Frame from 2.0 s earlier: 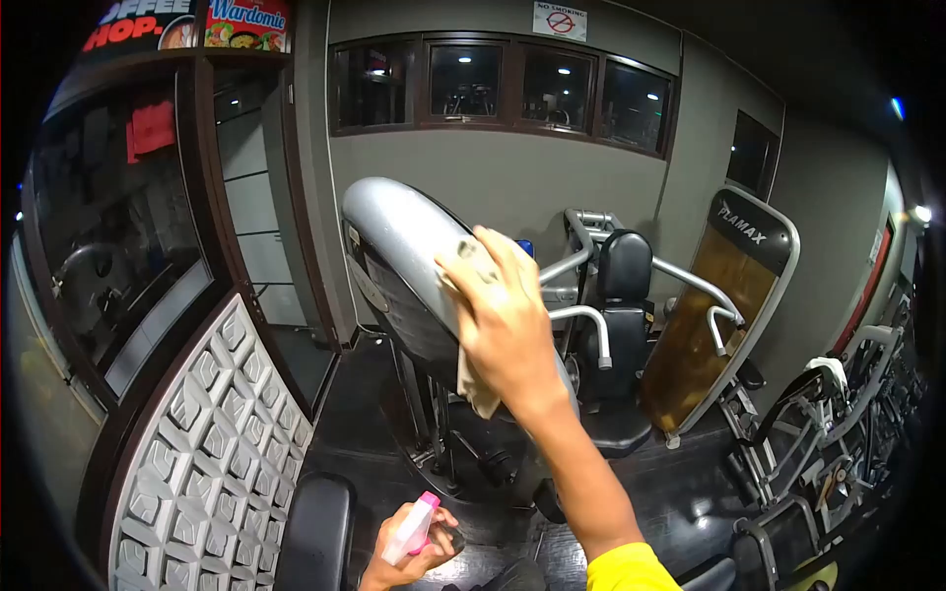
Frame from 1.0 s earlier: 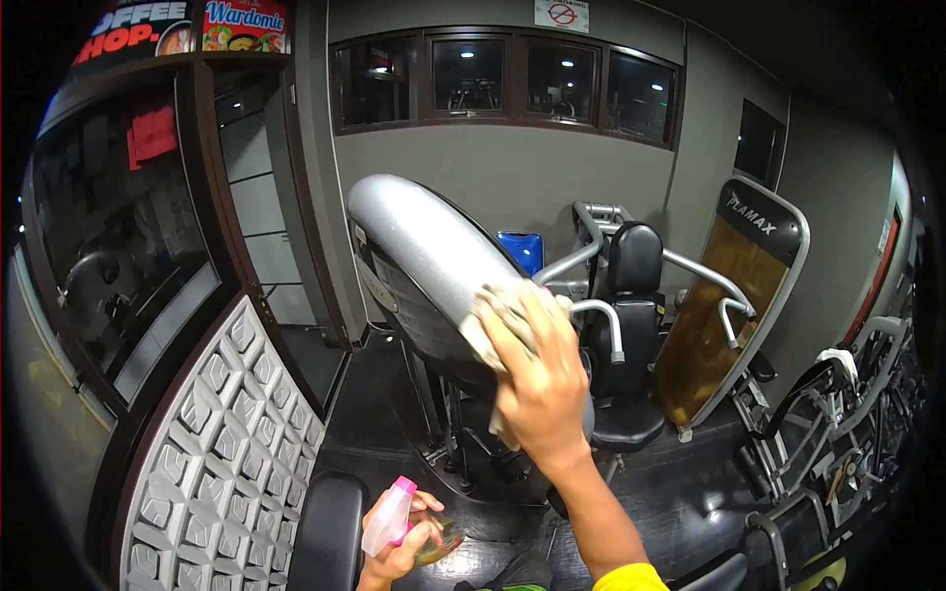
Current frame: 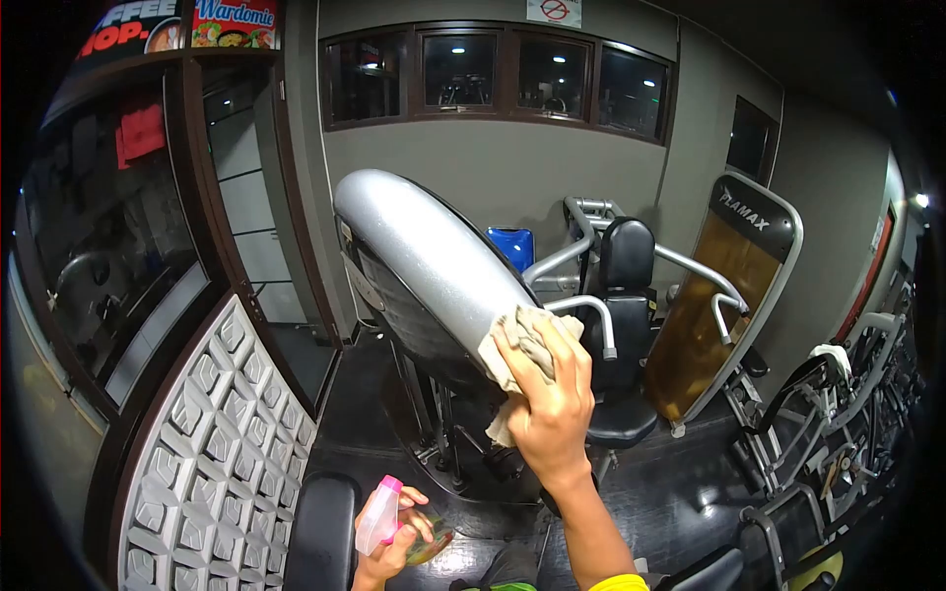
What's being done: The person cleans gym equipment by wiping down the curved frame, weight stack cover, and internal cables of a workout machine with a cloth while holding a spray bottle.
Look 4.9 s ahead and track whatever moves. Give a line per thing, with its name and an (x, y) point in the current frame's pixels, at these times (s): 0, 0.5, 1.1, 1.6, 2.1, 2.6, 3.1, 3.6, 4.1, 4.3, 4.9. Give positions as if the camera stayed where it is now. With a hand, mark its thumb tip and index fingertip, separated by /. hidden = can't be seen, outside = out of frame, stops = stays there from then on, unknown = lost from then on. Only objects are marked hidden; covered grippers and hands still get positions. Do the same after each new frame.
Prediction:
beige cleaning cloth: (520, 352) (529, 343) (549, 376) (439, 256) (493, 330) (529, 392) (417, 266) (553, 395) (417, 243) (449, 286) (580, 417)
spray bottle with pink nozzle: (389, 522) (379, 522) (386, 514) (378, 519) (387, 522) (387, 531) (383, 541) (379, 551) (405, 552) (412, 551) (429, 535)
right hand: (528, 382)/(502, 338) (527, 358)/(511, 312) (551, 406)/(529, 367) (418, 297)/(400, 265) (475, 392)/(460, 362) (513, 428)/(489, 422) (409, 352)/(391, 316) (544, 442)/(524, 436) (408, 219)/(390, 199) (449, 262)/(425, 224) (584, 423)/(581, 397)

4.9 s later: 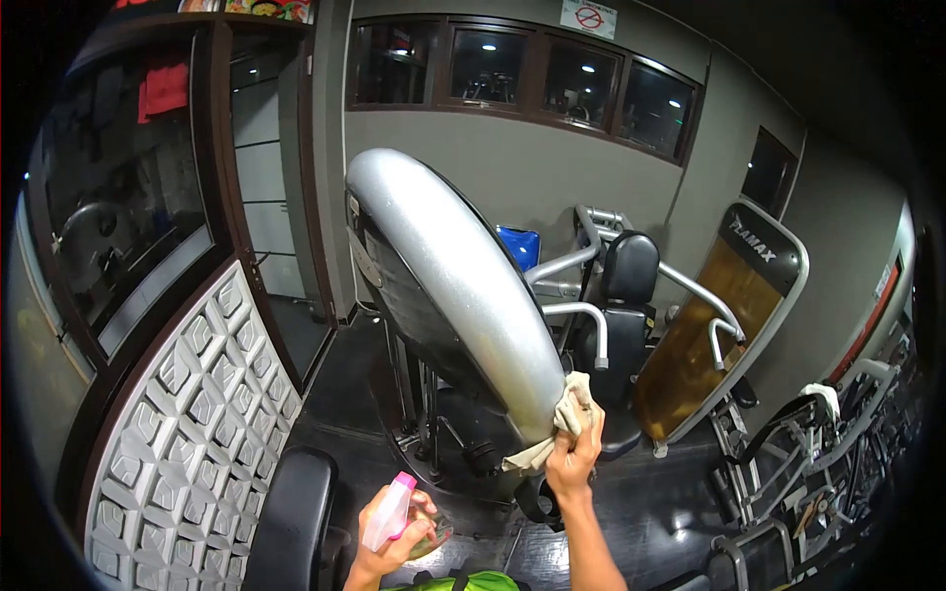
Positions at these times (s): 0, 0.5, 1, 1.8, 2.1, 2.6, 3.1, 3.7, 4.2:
beige cleaning cloth: (563, 418) (471, 263) (550, 434) (544, 393) (555, 405) (513, 334) (555, 423) (527, 378) (569, 436)
spray bottle with pink nozzle: (398, 517) (405, 516) (434, 524) (459, 556) (476, 554) (482, 550) (485, 541) (470, 543) (475, 542)
left hand: (429, 524)/(420, 500) (437, 519)/(424, 495) (468, 529)/(444, 481) (490, 555)/(463, 518) (504, 548)/(489, 527) (512, 543)/(497, 523) (512, 532)/(503, 520) (499, 535)/(480, 518) (502, 538)/(485, 519)
right hand: (566, 425)/(567, 398) (429, 302)/(417, 262) (535, 453)/(530, 453) (550, 407)/(538, 370) (553, 426)/(539, 394) (527, 363)/(508, 330) (549, 439)/(541, 416) (528, 402)/(509, 384) (554, 443)/(566, 438)

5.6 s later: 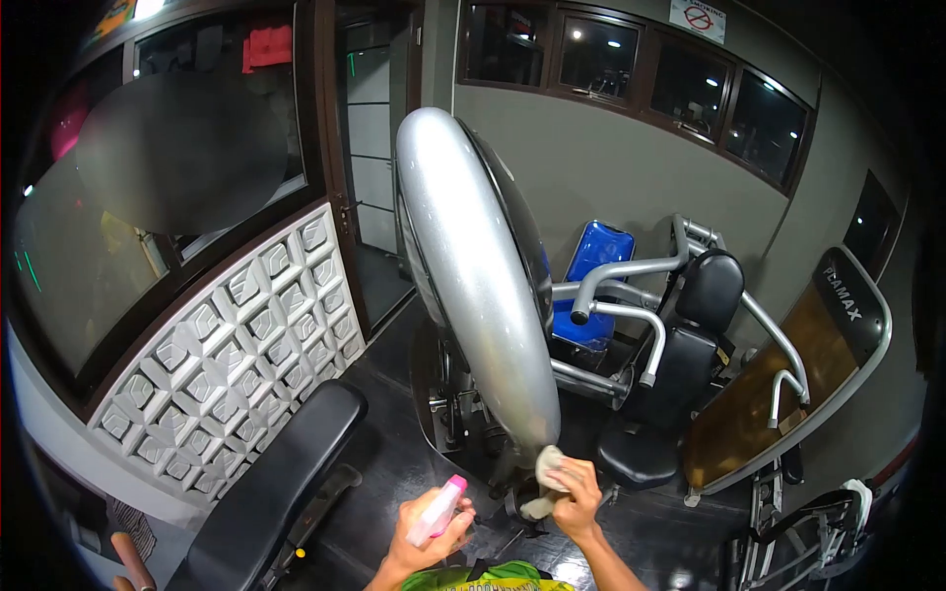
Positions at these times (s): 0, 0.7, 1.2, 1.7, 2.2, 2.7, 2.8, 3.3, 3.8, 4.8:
beige cleaning cloth: (547, 479) (585, 517) (608, 444) (543, 435) (510, 357) (537, 459) (540, 462) (523, 400) (515, 458) (539, 455)
spray bottle with pink nozzle: (439, 513) (473, 511) (470, 510) (455, 535) (443, 539) (425, 535) (421, 539) (415, 556) (407, 558) (417, 578)
left hand: (468, 515)/(466, 502) (501, 512)/(495, 507) (500, 510)/(495, 507) (482, 536)/(480, 530) (470, 541)/(472, 530) (452, 536)/(451, 526) (449, 540)/(447, 531) (445, 557)/(443, 547) (438, 558)/(435, 548) (452, 573)/(450, 563)
right hand: (562, 489)/(550, 473) (628, 507)/(618, 490) (627, 445)/(648, 421) (535, 451)/(542, 427) (501, 389)/(475, 365) (538, 478)/(526, 457) (539, 483)/(530, 462) (486, 436)/(475, 404) (491, 472)/(491, 465) (527, 468)/(529, 452)

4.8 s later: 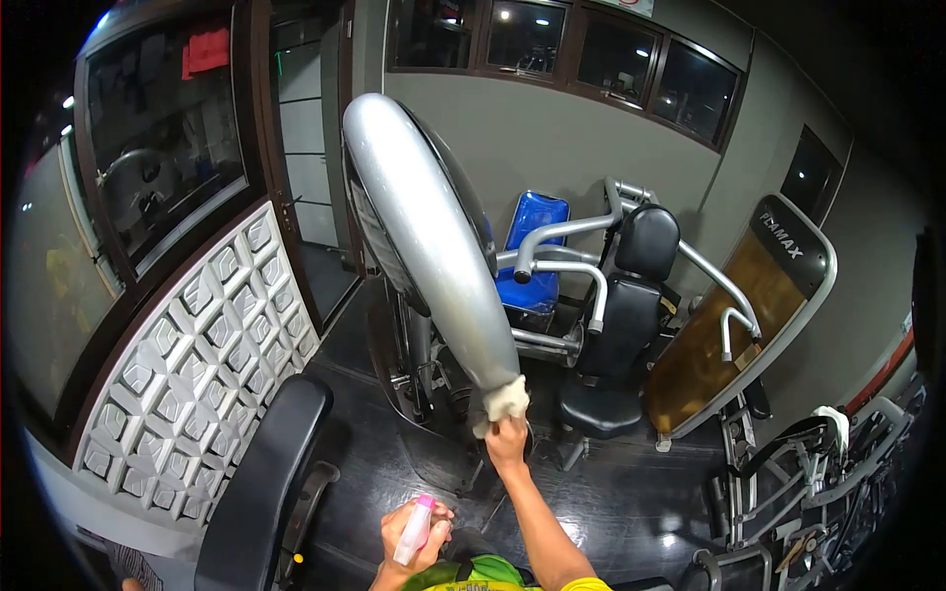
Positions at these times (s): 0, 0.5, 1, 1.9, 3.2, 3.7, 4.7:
beige cleaning cloth: (504, 403) (486, 444) (521, 411) (502, 470) (527, 416) (497, 345) (409, 141)
spray bottle with pink nozzle: (415, 532) (428, 531) (413, 535) (427, 529) (447, 505) (447, 501) (439, 488)
left hand: (447, 520)/(443, 511) (455, 521)/(453, 512) (440, 523)/(437, 516) (450, 523)/(448, 515) (470, 498)/(466, 490) (471, 493)/(464, 484) (467, 478)/(453, 464)
right hand: (495, 418)/(494, 402) (500, 458)/(493, 450) (507, 428)/(513, 416) (509, 484)/(504, 468) (522, 438)/(520, 429) (486, 371)/(477, 352) (407, 156)/(398, 140)

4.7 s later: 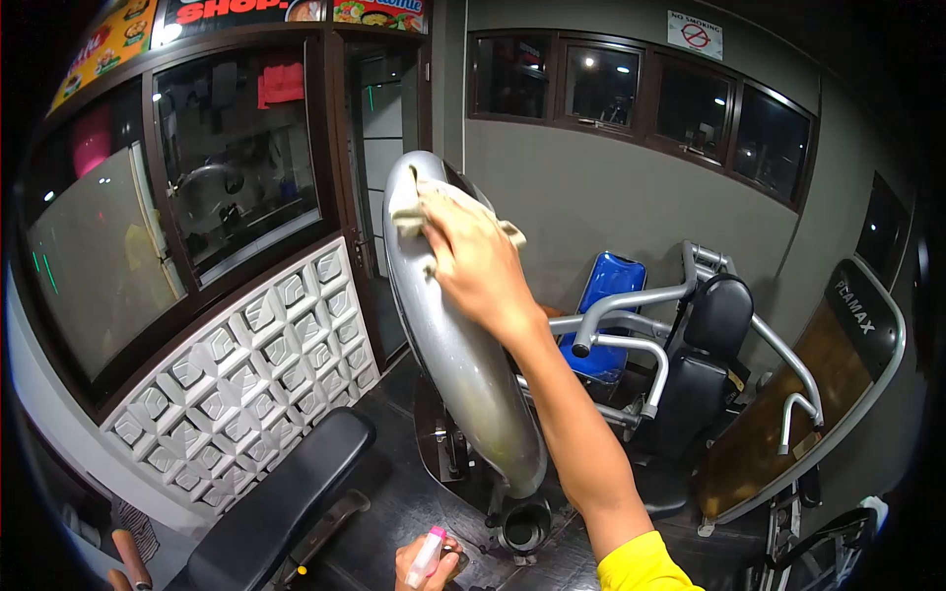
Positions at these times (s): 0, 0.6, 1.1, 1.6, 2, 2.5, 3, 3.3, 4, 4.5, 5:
beige cleaning cloth: (436, 214) (512, 413) (464, 232) (505, 387) (548, 450) (537, 418) (546, 447) (527, 412) (519, 404) (549, 440) (552, 439)
spray bottle with pink nozzle: (429, 558) (438, 555) (436, 565) (429, 571) (443, 572) (435, 572) (438, 575) (442, 576) (441, 579) outside outside
left hand: (459, 556)/(450, 539) (463, 555)/(460, 544) (466, 567)/(463, 549) (461, 574)/(452, 551) (468, 573)/(465, 562) (462, 574)/(455, 550) (462, 577)/(461, 567) (465, 576)/(463, 566) (465, 581)/(465, 567) outside/(458, 582) outside/(467, 583)
right hand: (432, 232)/(426, 213) (492, 452)/(497, 449) (480, 248)/(483, 201) (518, 431)/(508, 410) (552, 464)/(549, 451) (535, 440)/(540, 416) (555, 443)/(547, 435) (524, 436)/(529, 413) (502, 436)/(505, 418) (544, 452)/(549, 433) (549, 459)/(549, 447)

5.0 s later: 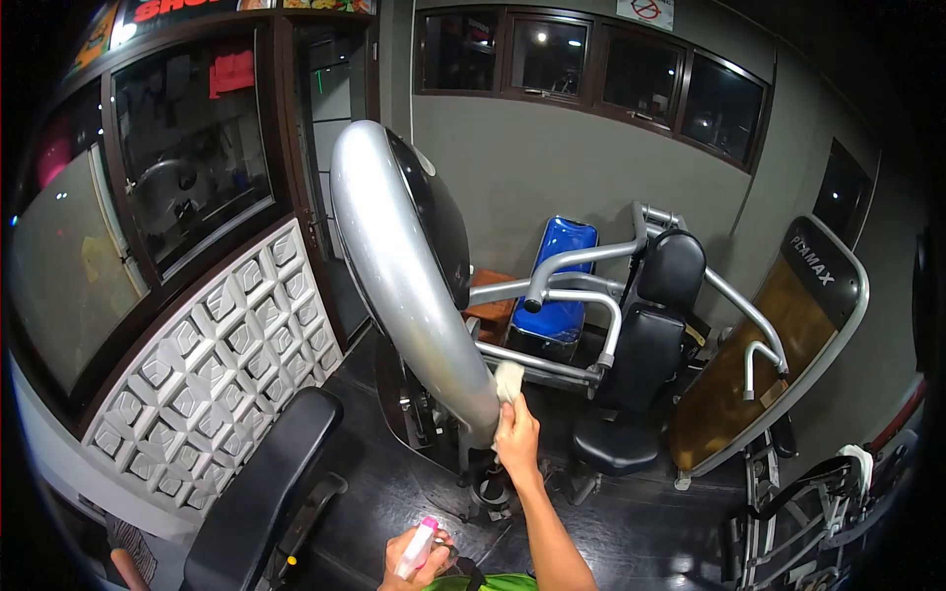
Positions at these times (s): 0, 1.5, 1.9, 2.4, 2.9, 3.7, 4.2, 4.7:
beige cleaning cloth: (507, 386) (495, 379) (525, 423) (525, 391) (474, 387) (465, 337) (501, 405) (503, 414)
spray bottle with pink nozzle: (420, 548) (419, 540) (407, 545) (409, 544) (413, 543) (424, 539) (429, 537) (441, 530)
left hand: (442, 549)/(441, 537) (444, 539)/(442, 526) (433, 546)/(431, 532) (436, 544)/(435, 529) (438, 545)/(433, 531) (451, 542)/(449, 528) (456, 537)/(452, 523) (467, 530)/(464, 518)
right hand: (506, 405)/(505, 394) (496, 395)/(494, 377) (539, 414)/(536, 409) (542, 350)/(532, 336) (480, 363)/(492, 326) (470, 356)/(473, 326) (504, 390)/(503, 374) (511, 414)/(513, 395)

